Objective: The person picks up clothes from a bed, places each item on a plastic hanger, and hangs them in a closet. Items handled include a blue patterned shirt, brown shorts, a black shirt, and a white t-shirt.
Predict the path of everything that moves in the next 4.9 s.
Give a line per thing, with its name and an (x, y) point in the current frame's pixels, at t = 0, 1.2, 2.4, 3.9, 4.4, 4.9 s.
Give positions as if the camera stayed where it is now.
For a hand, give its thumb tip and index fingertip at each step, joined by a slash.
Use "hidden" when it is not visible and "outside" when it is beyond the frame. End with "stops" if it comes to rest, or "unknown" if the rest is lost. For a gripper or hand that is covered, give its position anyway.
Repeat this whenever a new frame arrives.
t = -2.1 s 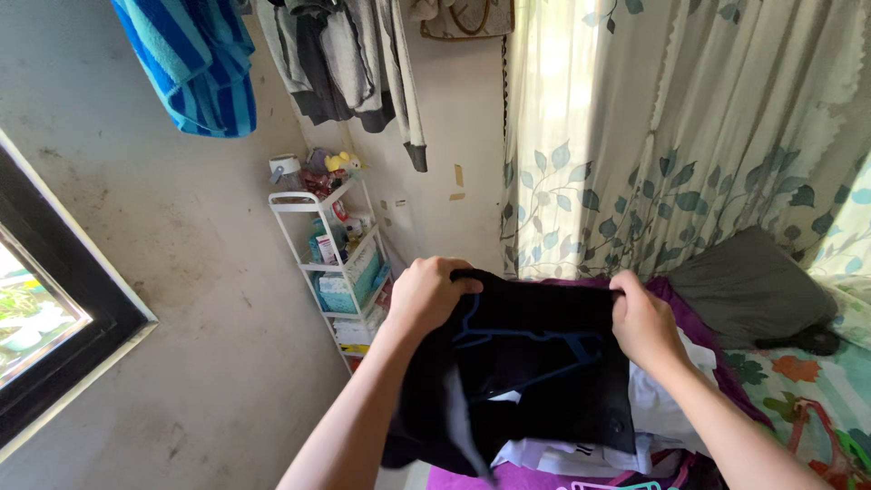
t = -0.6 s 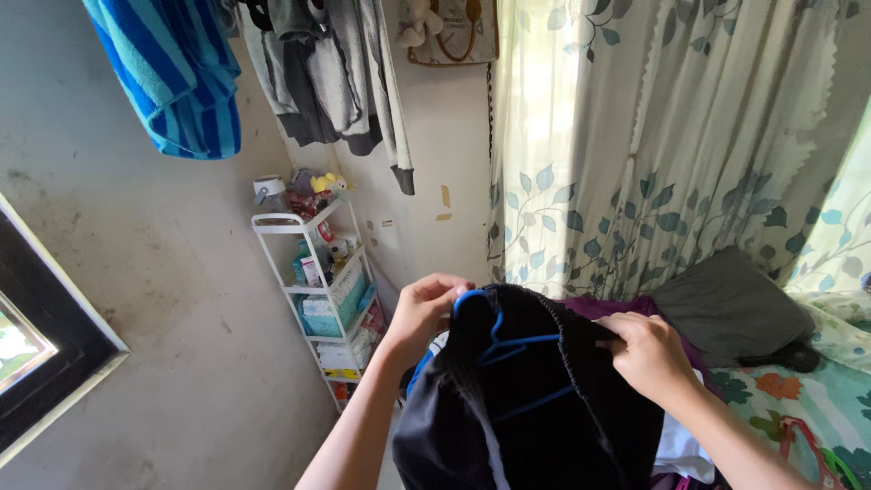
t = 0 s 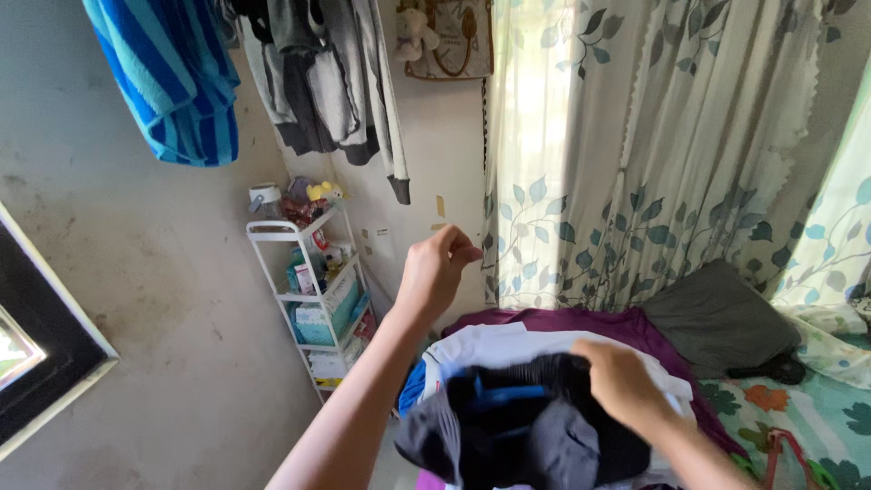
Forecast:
black shirt: (524, 429) (608, 443) (541, 408) hidden hidden hidden
blue plastic hanger: (504, 395) (574, 379) (517, 328) hidden hidden hidden
left hand: (468, 267)/(459, 268) (566, 376)/(558, 375) (458, 360)/(437, 364) unknown
right hand: (601, 367)/(579, 358) (638, 408)/(637, 358) (573, 354)/(555, 307) unknown

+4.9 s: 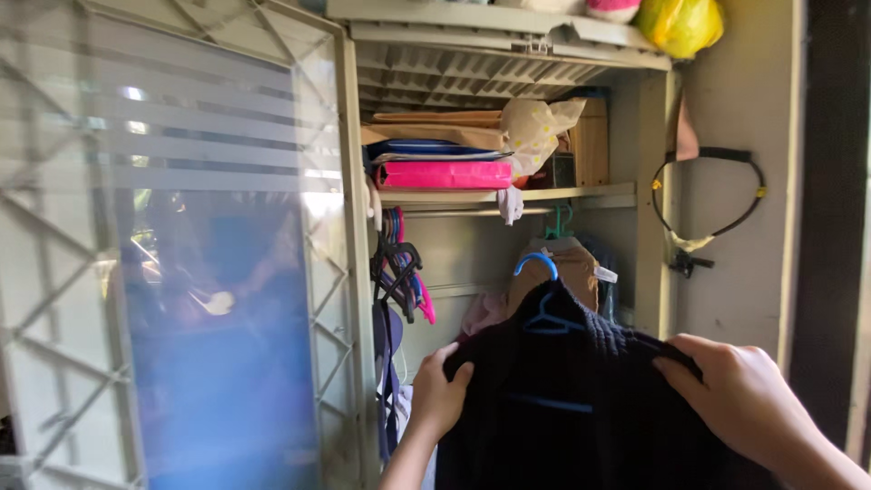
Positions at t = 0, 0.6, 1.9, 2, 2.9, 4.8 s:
black shirt: (572, 408) (527, 328) (461, 353) (466, 362) (439, 361) hidden
blue plastic hanger: (551, 324) (508, 250) (436, 220) (437, 221) hidden hidden
left hand: (468, 364)/(453, 342) (485, 291)/(473, 281) (448, 303)/(425, 294) (454, 314)/(431, 305) (497, 413)/(478, 397) unknown
right hand: (659, 365)/(669, 362) (553, 272)/(562, 271) (456, 295)/(473, 277) (462, 308)/(479, 280) (502, 437)/(518, 377) unknown

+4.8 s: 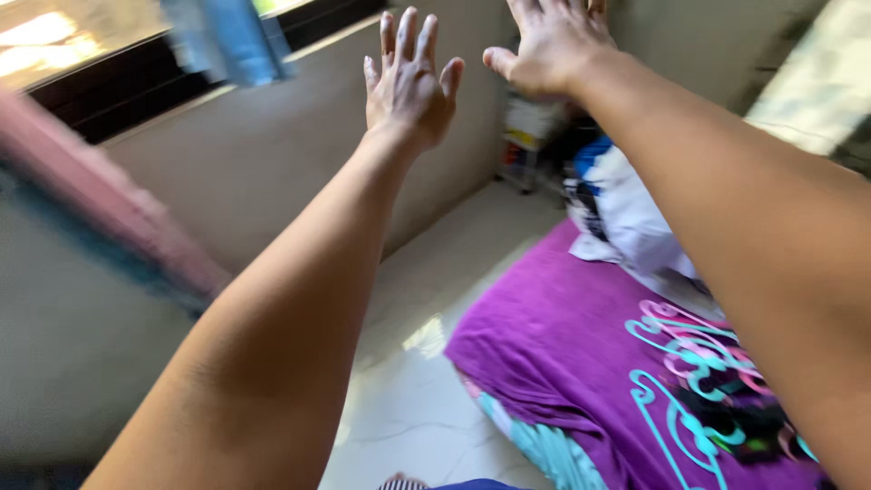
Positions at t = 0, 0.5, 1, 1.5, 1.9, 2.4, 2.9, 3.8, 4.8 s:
white t-shirt: (646, 218) (646, 218) (646, 218) (646, 218) (646, 218) (761, 184) outside outside outside
left hand: (459, 64)/(427, 18) (747, 105)/(738, 55) outside outside (738, 199)/(719, 181) (637, 191)/(621, 178) (784, 206)/(792, 203) outside outside
right hand: (484, 58)/outside (776, 115)/(851, 41) outside outside (853, 224)/outside (766, 206)/(802, 185) (778, 179)/(786, 183) outside outside

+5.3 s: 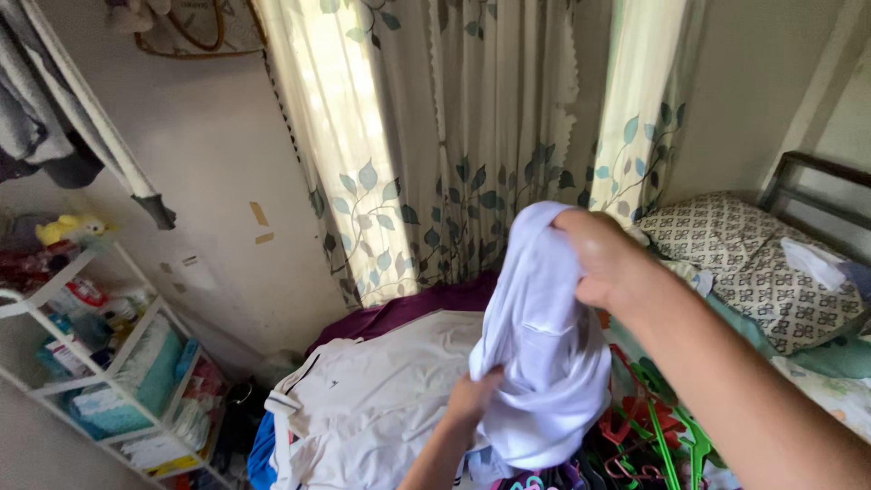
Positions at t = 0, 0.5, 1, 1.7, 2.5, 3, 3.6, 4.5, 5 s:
white t-shirt: (542, 347) (518, 401) (481, 404) (510, 342) (497, 375) (468, 401) (522, 364) (527, 371) (520, 361)
left hand: (502, 368)/(497, 366) (509, 310)/(528, 321) (461, 309)/(472, 324) (441, 362)/(446, 371) (476, 282)/(519, 298) (483, 348)/(492, 346) (518, 273)/(550, 281) (388, 320)/(417, 322) (482, 252)/(528, 255)
right hand: (549, 221)/(529, 226) (544, 361)/(534, 342) (508, 330)/(505, 341) (576, 214)/(574, 224) (490, 331)/(489, 332) (495, 315)/(501, 321) (494, 352)/(477, 363) (644, 275)/(640, 277) (504, 362)/(487, 367)

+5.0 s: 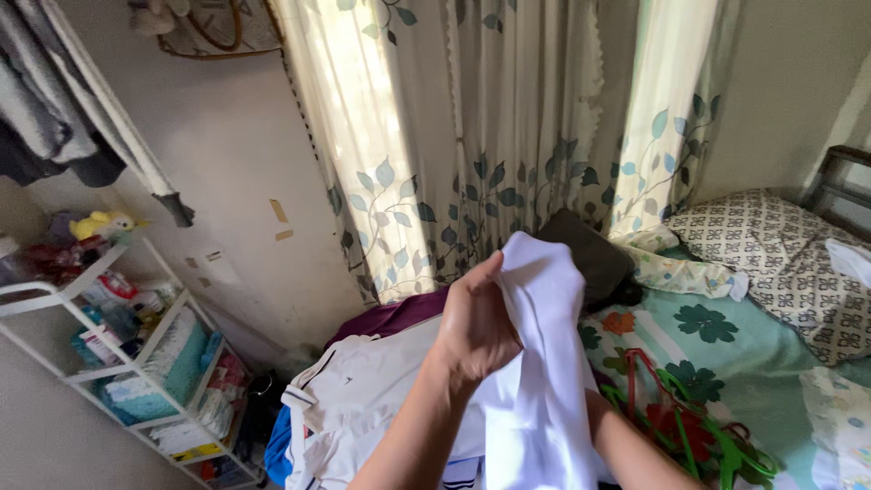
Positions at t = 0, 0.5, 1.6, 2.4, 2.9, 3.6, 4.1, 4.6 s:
white t-shirt: (538, 367) (526, 366) (562, 366) (495, 426) (550, 437) (529, 450) (529, 428) (525, 390)
left hand: (498, 253)/(547, 257) (457, 341)/(450, 331) (498, 245)/(580, 255) (514, 322)/(511, 309) (502, 339)/(500, 326) (521, 403)/(498, 375) (494, 396)/(495, 380) (407, 344)/(423, 317)
right hand: (522, 367)/(504, 371) (596, 237)/(582, 239) (537, 369)/(519, 377) (524, 365)/(535, 317) (518, 328)/(508, 291) (511, 364)/(503, 356) (523, 353)/(511, 344) (609, 343)/(597, 336)

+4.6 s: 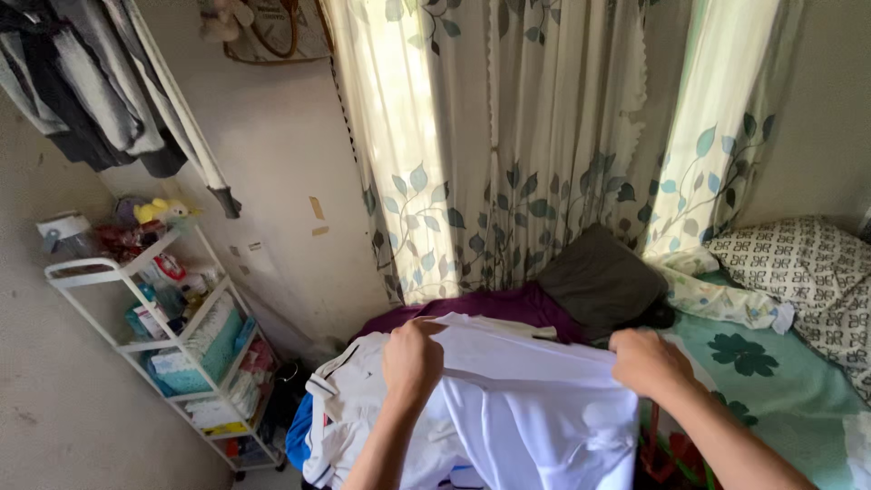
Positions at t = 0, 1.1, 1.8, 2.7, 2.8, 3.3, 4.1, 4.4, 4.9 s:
white t-shirt: (538, 402) (570, 470) (578, 448) (592, 433) (584, 423) (519, 377) (480, 368) (495, 339) (501, 331)
green plastic hanger: (726, 444) (726, 444) (753, 489) (832, 413) (821, 393) (614, 309) (523, 306) (529, 246) (540, 219)
left hand: (424, 345)/(442, 321) (600, 445)/(614, 411) (627, 462)/(635, 434) (562, 421)/(578, 396) (546, 404)/(566, 383) (481, 325)/(494, 291) (483, 306)/(502, 264) (454, 319)/(478, 274) (573, 423)/(577, 410)
right hand: (629, 363)/(617, 355) (650, 453)/(643, 450) outside (724, 477)/(727, 479) (731, 436)/(731, 430) (634, 365)/(626, 366) (558, 335)/(552, 329) (539, 288)/(526, 281) (534, 230)/(528, 236)

